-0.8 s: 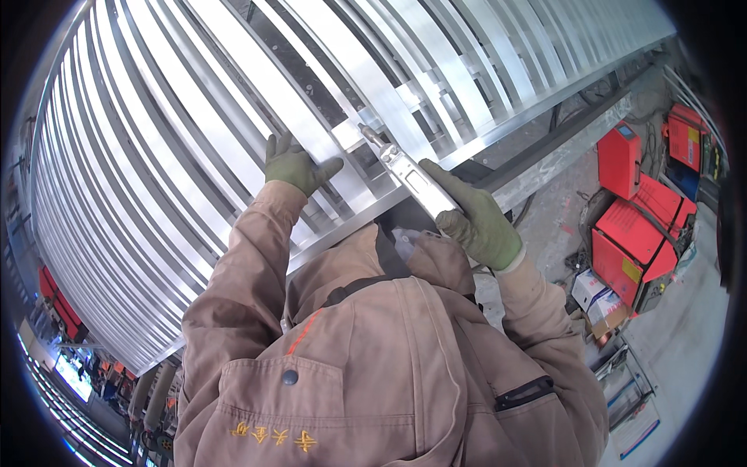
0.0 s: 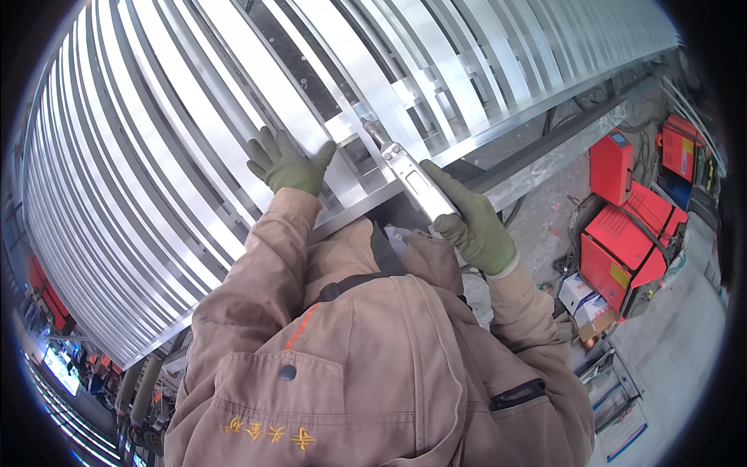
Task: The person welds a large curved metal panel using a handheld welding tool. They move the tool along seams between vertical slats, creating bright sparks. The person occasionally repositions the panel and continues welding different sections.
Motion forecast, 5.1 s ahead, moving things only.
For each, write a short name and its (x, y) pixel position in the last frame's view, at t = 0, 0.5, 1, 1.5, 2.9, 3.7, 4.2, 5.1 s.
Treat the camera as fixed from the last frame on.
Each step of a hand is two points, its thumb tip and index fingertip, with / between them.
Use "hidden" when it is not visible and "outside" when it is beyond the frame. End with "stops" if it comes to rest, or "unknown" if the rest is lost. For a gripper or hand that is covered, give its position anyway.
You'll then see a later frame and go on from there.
silver handheld laser welding gun: (416, 182) (411, 183) (405, 180) (410, 177) (411, 177) (378, 146) (364, 153) (371, 157)
left hand: (330, 146)/(275, 128) (333, 132)/(280, 134) (333, 132)/(282, 135) (330, 181)/(312, 176) (332, 188)/(317, 184) (285, 244)/(251, 254) (316, 157)/(278, 144) (333, 119)/(280, 125)
right hand: (432, 223)/(427, 162) (426, 229)/(425, 163) (423, 225)/(421, 161) (427, 223)/(424, 159) (432, 215)/(421, 161) (366, 118)/(391, 144) (347, 141)/(368, 160) (360, 139)/(376, 156)

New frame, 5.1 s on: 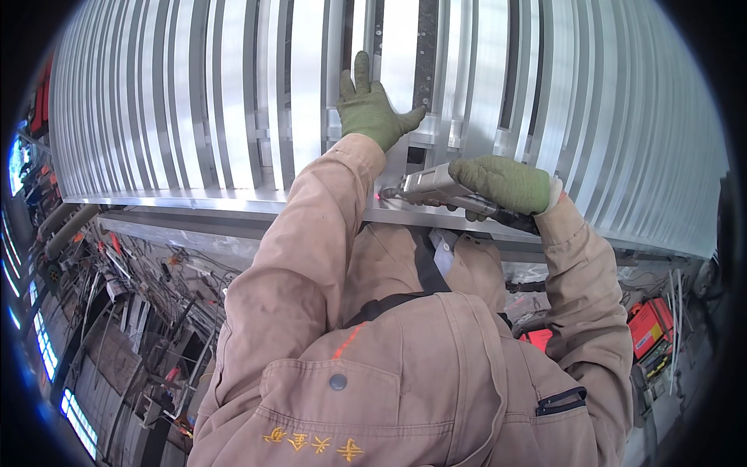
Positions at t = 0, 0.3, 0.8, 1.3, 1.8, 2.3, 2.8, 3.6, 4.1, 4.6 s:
left hand: (420, 113)/(366, 79) (419, 114)/(365, 76) (419, 114)/(365, 73) (418, 114)/(366, 83) (417, 114)/(366, 83) (412, 110)/(368, 80) (290, 184)/(256, 179) (306, 206)/(250, 188) (307, 204)/(243, 194) unknown

